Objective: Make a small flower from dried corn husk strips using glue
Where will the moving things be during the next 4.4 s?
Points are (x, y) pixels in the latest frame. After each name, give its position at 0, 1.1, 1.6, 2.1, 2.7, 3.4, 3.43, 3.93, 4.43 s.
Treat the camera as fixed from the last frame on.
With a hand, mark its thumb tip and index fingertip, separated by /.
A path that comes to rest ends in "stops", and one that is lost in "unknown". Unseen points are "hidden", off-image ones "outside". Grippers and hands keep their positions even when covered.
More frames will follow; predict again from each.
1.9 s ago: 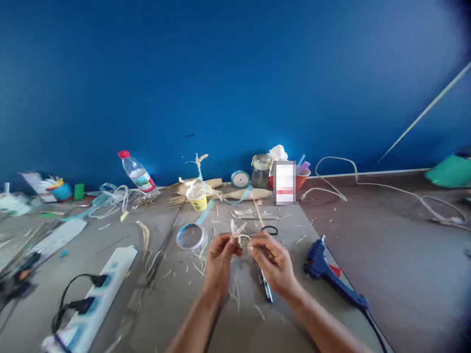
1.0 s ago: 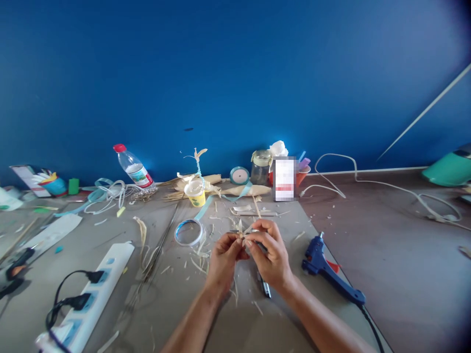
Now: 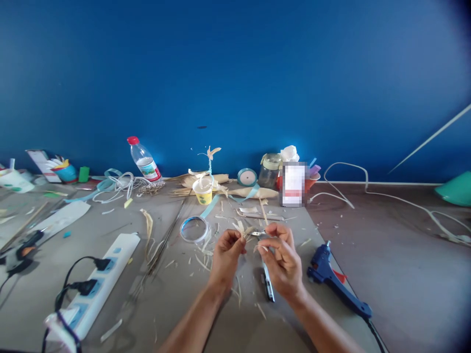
small corn husk flower: (241, 231) (248, 235) (239, 230) (234, 227) (230, 226) (230, 225) (230, 224) (217, 220) (219, 221)
corn husk petal strip: hidden hidden hidden (253, 234) (252, 234) (286, 223) (288, 222) (313, 214) hidden
left hand: (245, 238)/(242, 240) (252, 244)/(249, 245) (243, 237)/(240, 241) (237, 234)/(235, 236) (235, 233)/(233, 234) (235, 232)/(231, 234) (234, 232)/(230, 234) (225, 229)/(221, 230) (225, 228)/(223, 230)
right hand: (263, 247)/(259, 247) (259, 242)/(256, 241) (254, 241)/(251, 246) (259, 233)/(257, 238) (257, 240)/(255, 245) (254, 241)/(249, 248) (255, 240)/(250, 247) (308, 215)/(307, 214) (240, 256)/(238, 263)

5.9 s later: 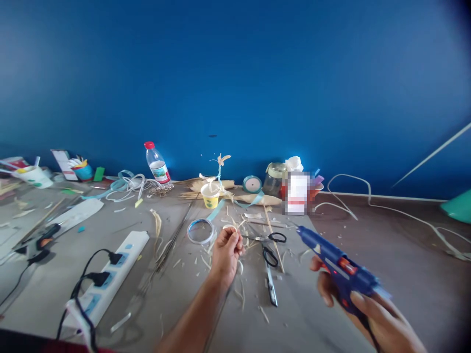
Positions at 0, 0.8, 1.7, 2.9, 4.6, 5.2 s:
blue hot glue gun: hidden (269, 253) (267, 253) (267, 253) (342, 251) (331, 271)

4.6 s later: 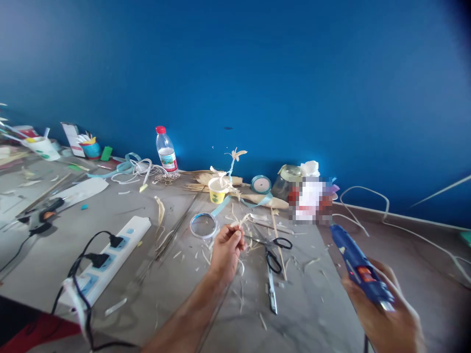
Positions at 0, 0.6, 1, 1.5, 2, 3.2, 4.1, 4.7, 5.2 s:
blue hot glue gun: (359, 269) (336, 284) (339, 291) stops
small corn husk flower: (238, 223) (238, 222) (234, 220) (238, 221) (256, 232) (253, 233) (261, 238) (253, 232) (263, 246)
corn husk petal strip: hidden hidden hidden (264, 240) (264, 234) (262, 230) hidden hidden hidden
left hand: (243, 231)/(239, 231) (243, 231)/(239, 232) (240, 229)/(237, 229) (242, 230)/(240, 233) (256, 240)/(255, 242) (263, 245)/(256, 244) (261, 249)/(262, 253) (253, 238)/(250, 242) (263, 253)/(260, 258)
right hand: (343, 280)/(347, 264) (347, 299)/(340, 282) (252, 259)/(251, 261) (261, 244)/(260, 248) (264, 231)/(264, 236) (264, 230)/(263, 235) (275, 254)/(272, 253) (292, 237)/(284, 236) (270, 245)/(263, 241)

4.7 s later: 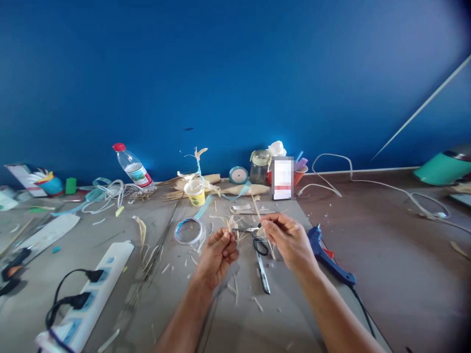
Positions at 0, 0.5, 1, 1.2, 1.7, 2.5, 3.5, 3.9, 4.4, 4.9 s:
small corn husk flower: (230, 227) (240, 238) (245, 229) (238, 225) (237, 229) (235, 226) (240, 226) stops
left hand: (231, 233)/(230, 237) (241, 245)/(241, 250) (247, 240)/(245, 242) (240, 235)/(238, 237) (242, 237)/(237, 236) (232, 231)/(237, 237) (238, 237)/(238, 232) stops
right hand: (264, 222)/(259, 222) (245, 235)/(240, 233) (253, 225)/(247, 221) (261, 219)/(256, 217) (245, 233)/(243, 236) (252, 234)/(250, 235) (247, 235)/(243, 234) (248, 232)/(244, 232) (248, 231)/(245, 231) (246, 231)/(244, 235)

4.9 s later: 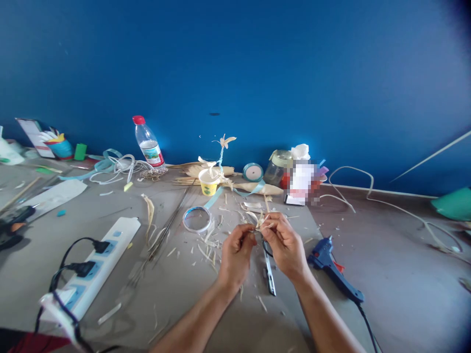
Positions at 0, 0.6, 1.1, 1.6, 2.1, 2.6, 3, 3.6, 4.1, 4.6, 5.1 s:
small corn husk flower: (258, 223) (259, 223) (257, 223) (260, 224) (260, 226) (260, 227) (253, 225) (254, 230) stops
left hand: (253, 235)/(257, 230) (255, 237)/(260, 232) (252, 235)/(254, 230) (254, 236)/(257, 237) (258, 237)/(259, 240) (259, 237)/(262, 236) (256, 234)/(254, 236) (253, 235)/(254, 238) (256, 236)/(256, 236) (253, 237)/(255, 240) (253, 237)/(253, 241)
right hand: (265, 229)/(262, 233) (266, 228)/(265, 231) (268, 231)/(268, 228) (260, 230)/(259, 235) (263, 232)/(261, 239) (259, 235)/(259, 240) (275, 234)/(274, 233) (264, 240)/(261, 230) (265, 237)/(262, 239) (266, 241)/(259, 240) (264, 240)/(257, 238)

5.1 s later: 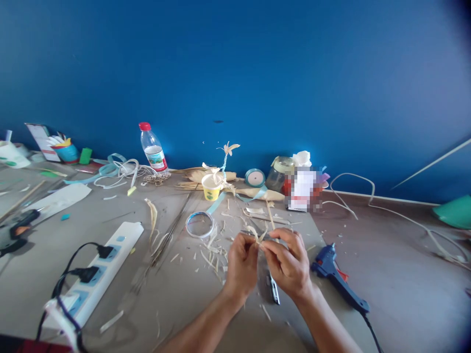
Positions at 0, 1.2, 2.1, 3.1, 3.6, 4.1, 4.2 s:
small corn husk flower: (257, 237) (253, 233) (258, 235) (265, 234) (269, 237) (265, 238) (261, 239)
left hand: (257, 243)/(257, 248) (251, 240)/(253, 239) (263, 241)/(262, 239) unknown
right hand: (268, 246)/(262, 245) (274, 235)/(270, 235) (267, 245)/(266, 242) (265, 240)/(266, 244) (269, 245)/(269, 245) (277, 235)/(272, 245) (276, 237)/(273, 245)

